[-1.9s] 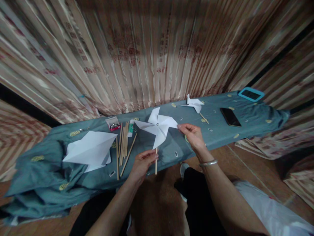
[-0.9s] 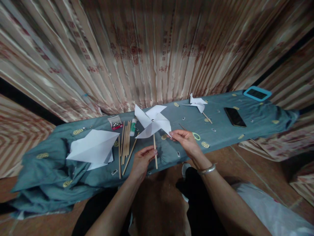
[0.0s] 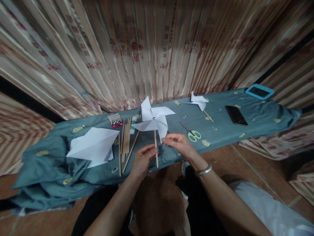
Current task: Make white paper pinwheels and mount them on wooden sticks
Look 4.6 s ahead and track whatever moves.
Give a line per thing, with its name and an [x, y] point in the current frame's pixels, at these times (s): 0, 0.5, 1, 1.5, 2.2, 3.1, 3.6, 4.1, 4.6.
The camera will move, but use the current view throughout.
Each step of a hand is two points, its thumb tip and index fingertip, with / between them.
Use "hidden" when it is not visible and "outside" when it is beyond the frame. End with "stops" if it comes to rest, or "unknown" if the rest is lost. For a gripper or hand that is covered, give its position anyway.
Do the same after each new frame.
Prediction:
white paper pinwheel on a wooden stick: [155, 121] [156, 121] [157, 122] [159, 123] [159, 123] [161, 124] [159, 122] stops
right hand: [161, 140]/[164, 144] [159, 142]/[162, 147] [158, 143]/[162, 148] [160, 140]/[163, 147] [183, 122]/[183, 129] [178, 128]/[178, 129] [172, 132]/[174, 133] [167, 135]/[170, 139] [164, 138]/[168, 142]

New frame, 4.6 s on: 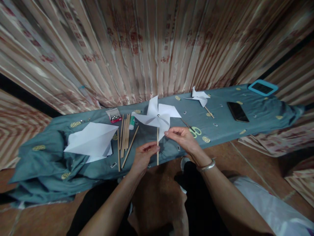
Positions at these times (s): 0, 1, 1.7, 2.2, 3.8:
white paper pinwheel on a wooden stick: [158, 117] [153, 110] [192, 88] [195, 94] [194, 98]
left hand: [162, 147]/[158, 143] [161, 138]/[158, 135] [160, 140]/[157, 134] [160, 141]/[156, 136] [133, 170]/[134, 173]
right hand: [163, 133]/[167, 138] [155, 146]/[157, 147] [193, 113]/[196, 117] [198, 113]/[200, 116] [122, 186]/[119, 183]

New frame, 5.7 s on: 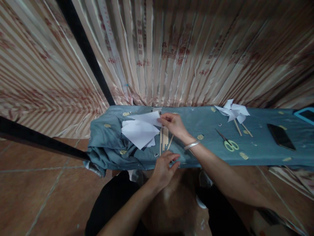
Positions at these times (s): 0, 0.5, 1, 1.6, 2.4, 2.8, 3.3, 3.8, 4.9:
white paper sheet with a diagonal fold: [147, 119] [205, 125] [205, 141] [199, 140] [200, 140] [200, 140] [200, 140] [201, 138] [203, 141]
left hand: [179, 163]/[182, 159] [186, 155]/[186, 141] [193, 147]/[195, 138] [199, 160]/[202, 148] [199, 161]/[200, 148] [199, 160]/[201, 148] [198, 159]/[201, 148] [198, 159]/[201, 147] [196, 157]/[200, 147]
right hand: [157, 119]/[159, 121] [218, 139]/[214, 138] [215, 148]/[213, 149] [207, 140]/[206, 141] [208, 139]/[208, 141] [209, 139]/[208, 141] [209, 139]/[208, 141] [203, 144]/[207, 134] [217, 158]/[212, 152]

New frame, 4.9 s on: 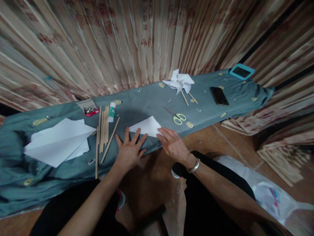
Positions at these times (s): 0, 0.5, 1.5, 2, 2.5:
left hand: [144, 147]/[147, 135] [144, 147]/[147, 135] [142, 148]/[146, 135] [143, 151]/[146, 135] [143, 144]/[139, 128]
right hand: [161, 141]/[157, 136] [167, 141]/[165, 140] [161, 133]/[161, 128] [160, 130]/[159, 127] [160, 131]/[159, 126]

